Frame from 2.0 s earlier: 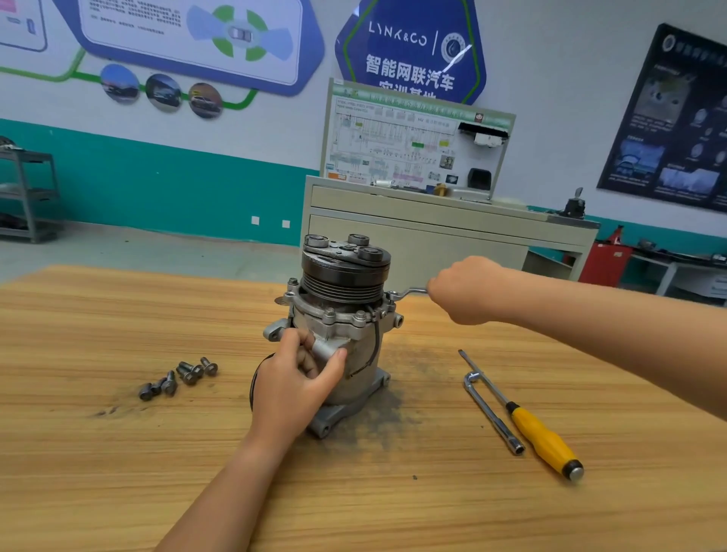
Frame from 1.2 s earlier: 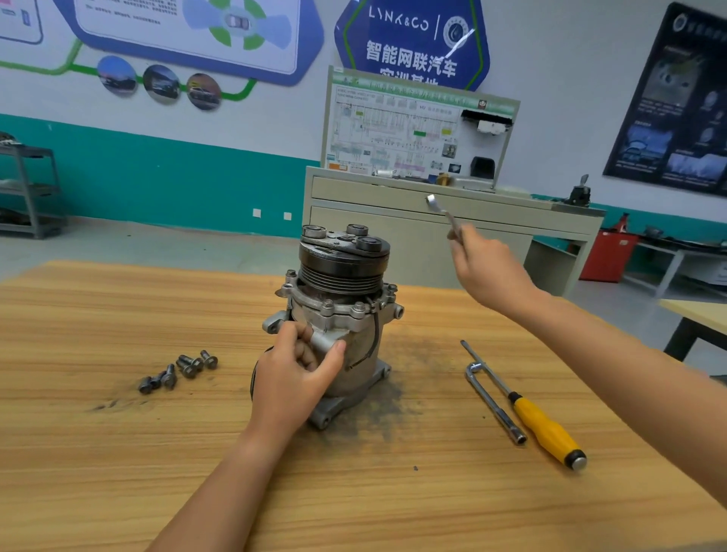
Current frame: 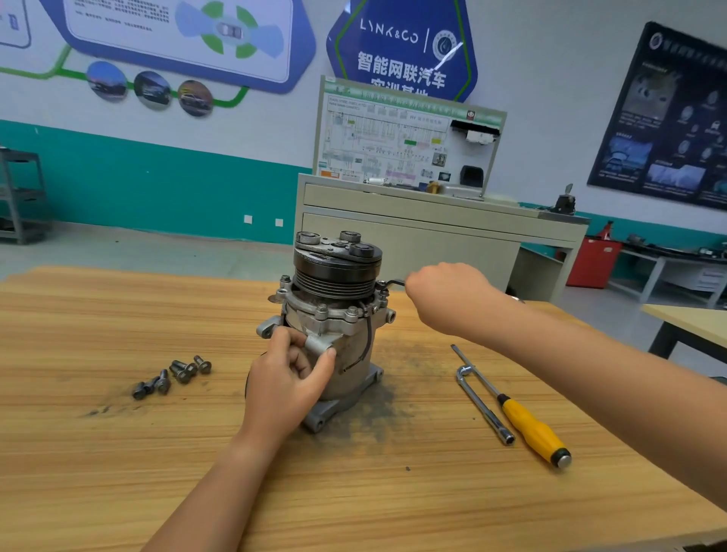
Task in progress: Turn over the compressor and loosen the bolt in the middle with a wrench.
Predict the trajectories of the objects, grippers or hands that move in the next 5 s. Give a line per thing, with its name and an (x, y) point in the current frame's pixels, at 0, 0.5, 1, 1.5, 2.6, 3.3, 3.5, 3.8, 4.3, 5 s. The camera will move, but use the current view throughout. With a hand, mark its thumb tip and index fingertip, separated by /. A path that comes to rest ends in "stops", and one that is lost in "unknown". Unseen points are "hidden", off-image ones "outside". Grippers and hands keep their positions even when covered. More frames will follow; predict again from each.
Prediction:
silver offset ring wrench: (402, 283) (410, 289) (392, 273) (428, 281) (387, 274) (415, 294) (399, 288) (406, 284) stops
right hand: (427, 287)/(417, 293) (419, 296)/(431, 301) (403, 272)/(386, 262) (438, 288)/(425, 283) (405, 266)/(394, 267) (425, 299)/(426, 308) (430, 295)/(423, 301) (424, 291)/(428, 299) (438, 300)/(428, 295) (423, 297)/(424, 293)

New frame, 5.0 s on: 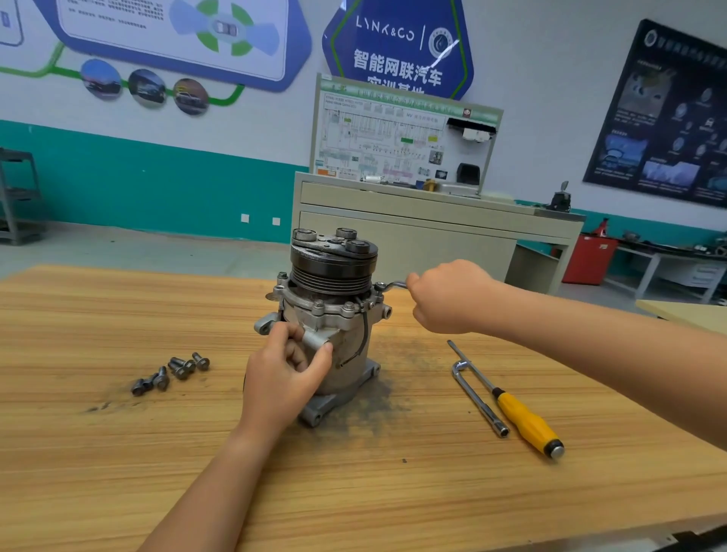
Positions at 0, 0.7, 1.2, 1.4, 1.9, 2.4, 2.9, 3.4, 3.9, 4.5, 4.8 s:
silver offset ring wrench: (404, 285) (394, 261) (412, 290) (393, 283) (399, 284) (392, 271) (422, 240) (399, 283) (399, 283) (384, 276) (391, 264)
right hand: (419, 293)/(420, 289) (402, 264)/(398, 258) (434, 302)/(421, 297) (421, 293)/(412, 302) (420, 289)/(420, 294) (408, 267)/(398, 262) (415, 249)/(417, 258) (427, 294)/(421, 304) (413, 291)/(423, 299) (399, 262)/(381, 261) (397, 255)/(390, 247)

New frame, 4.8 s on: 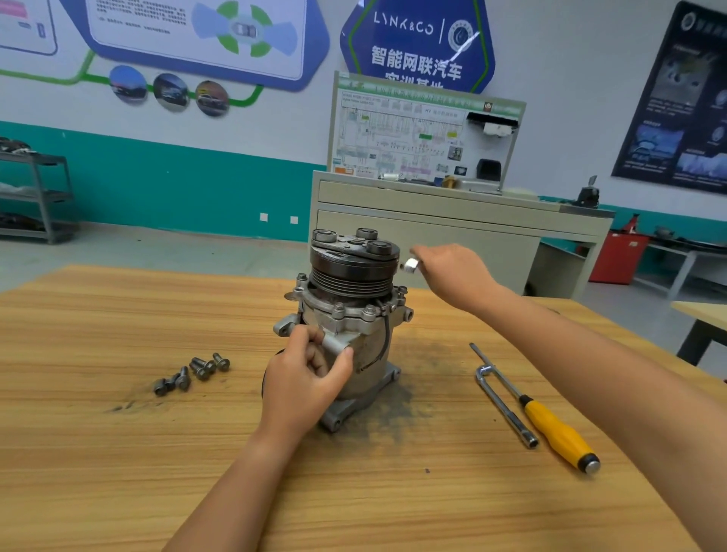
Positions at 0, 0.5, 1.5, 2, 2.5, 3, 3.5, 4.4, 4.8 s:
silver offset ring wrench: (412, 264) (452, 292) (420, 282) (431, 286) (429, 276) (413, 267) (439, 292) (432, 278) (415, 268)
right hand: (419, 255)/(411, 247) (441, 292)/(458, 312) (447, 295)/(441, 293) (445, 290)/(443, 286) (449, 274)/(437, 274) (423, 259)/(410, 249) (441, 295)/(438, 300) (464, 273)/(466, 286) (432, 265)/(417, 252)

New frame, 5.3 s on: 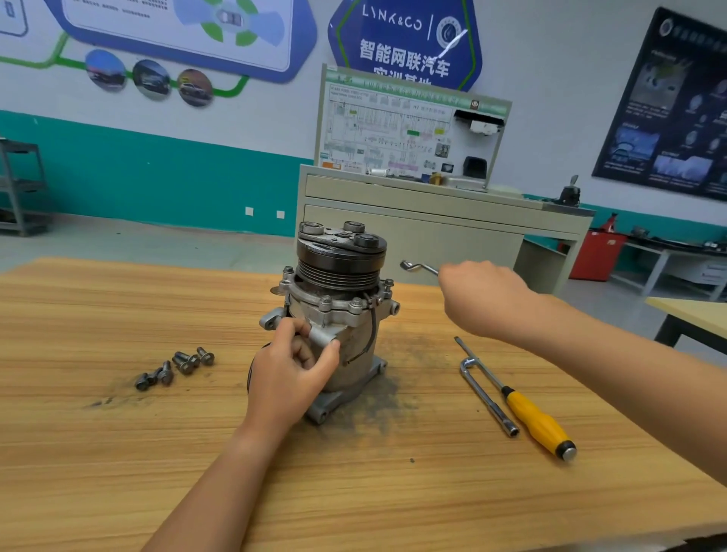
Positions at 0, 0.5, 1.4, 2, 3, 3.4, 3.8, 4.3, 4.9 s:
silver offset ring wrench: (434, 271) (399, 276) (398, 260) (419, 291) (416, 278) (396, 267) (432, 230) (429, 289) (407, 278)
right hand: (458, 281)/(450, 288) (429, 286)/(430, 293) (406, 254)/(392, 242) (442, 298)/(419, 287) (444, 277)/(434, 277) (412, 264)/(402, 256) (423, 241)/(422, 235) (436, 296)/(428, 297) (425, 290)/(432, 292)

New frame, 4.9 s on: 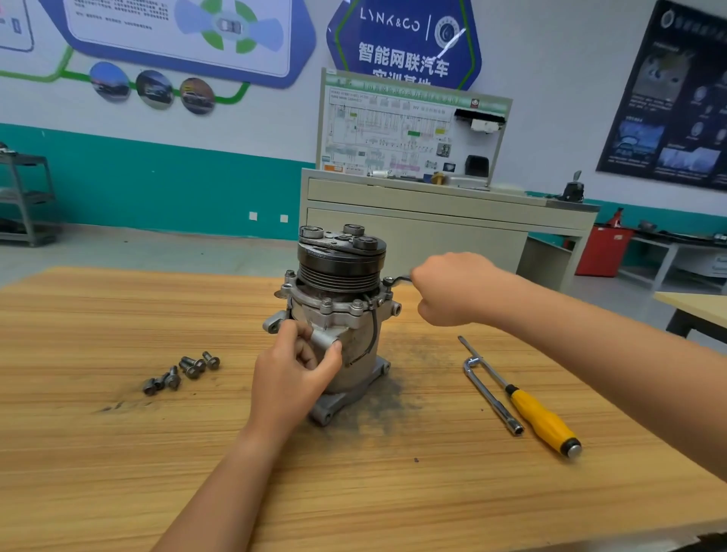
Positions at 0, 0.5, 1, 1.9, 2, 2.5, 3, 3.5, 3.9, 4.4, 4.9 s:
silver offset ring wrench: (408, 279) (415, 268) (452, 226) (410, 278) (417, 279) (394, 263) (434, 277) (406, 277) (397, 266) (437, 258) (399, 276)
right hand: (426, 290)/(432, 293) (443, 258)/(415, 250) (436, 223)/(432, 215) (427, 290)/(425, 287) (428, 285)/(423, 271) (404, 251)/(391, 249) (434, 289)/(427, 289) (414, 286)/(424, 290) (422, 257)/(406, 257) (427, 259)/(435, 274) (431, 280)/(427, 286)

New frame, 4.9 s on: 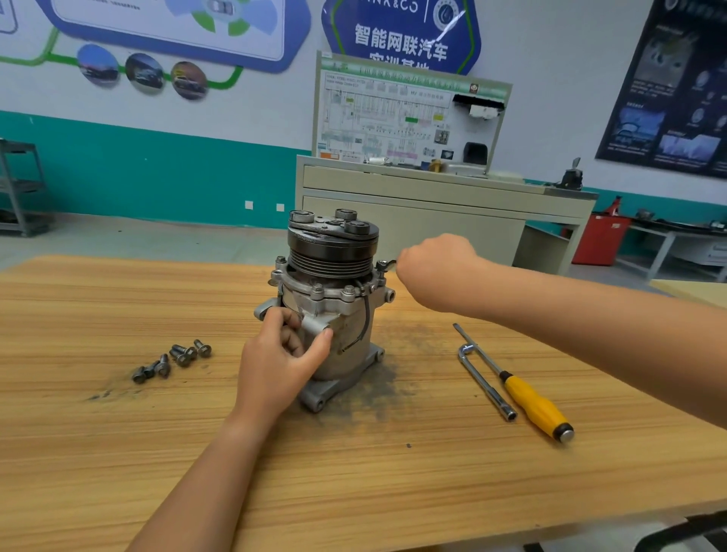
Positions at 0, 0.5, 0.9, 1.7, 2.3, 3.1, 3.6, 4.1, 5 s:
silver offset ring wrench: (393, 262) (393, 263) (400, 257) (413, 265) (406, 260) (434, 311) (424, 316) (430, 315) (437, 299)
steel flange bolt: (381, 270) (379, 271) (381, 271) (382, 270) (382, 269) (398, 268) (381, 273) stops
left hand: (327, 333)/(301, 332) (328, 333)/(302, 332) (328, 332)/(301, 332) (327, 332)/(301, 332) (327, 332)/(301, 332) (387, 270)/(386, 254) (385, 263)/(391, 268) (399, 258)/(386, 254) (342, 203)/(346, 214)
right hand: (425, 265)/(421, 272) (422, 267)/(420, 270) (428, 251)/(423, 257) (425, 265)/(422, 272) (431, 257)/(426, 262) (423, 304)/(419, 297) (414, 325)/(409, 323) (419, 321)/(415, 323) (431, 298)/(416, 287)

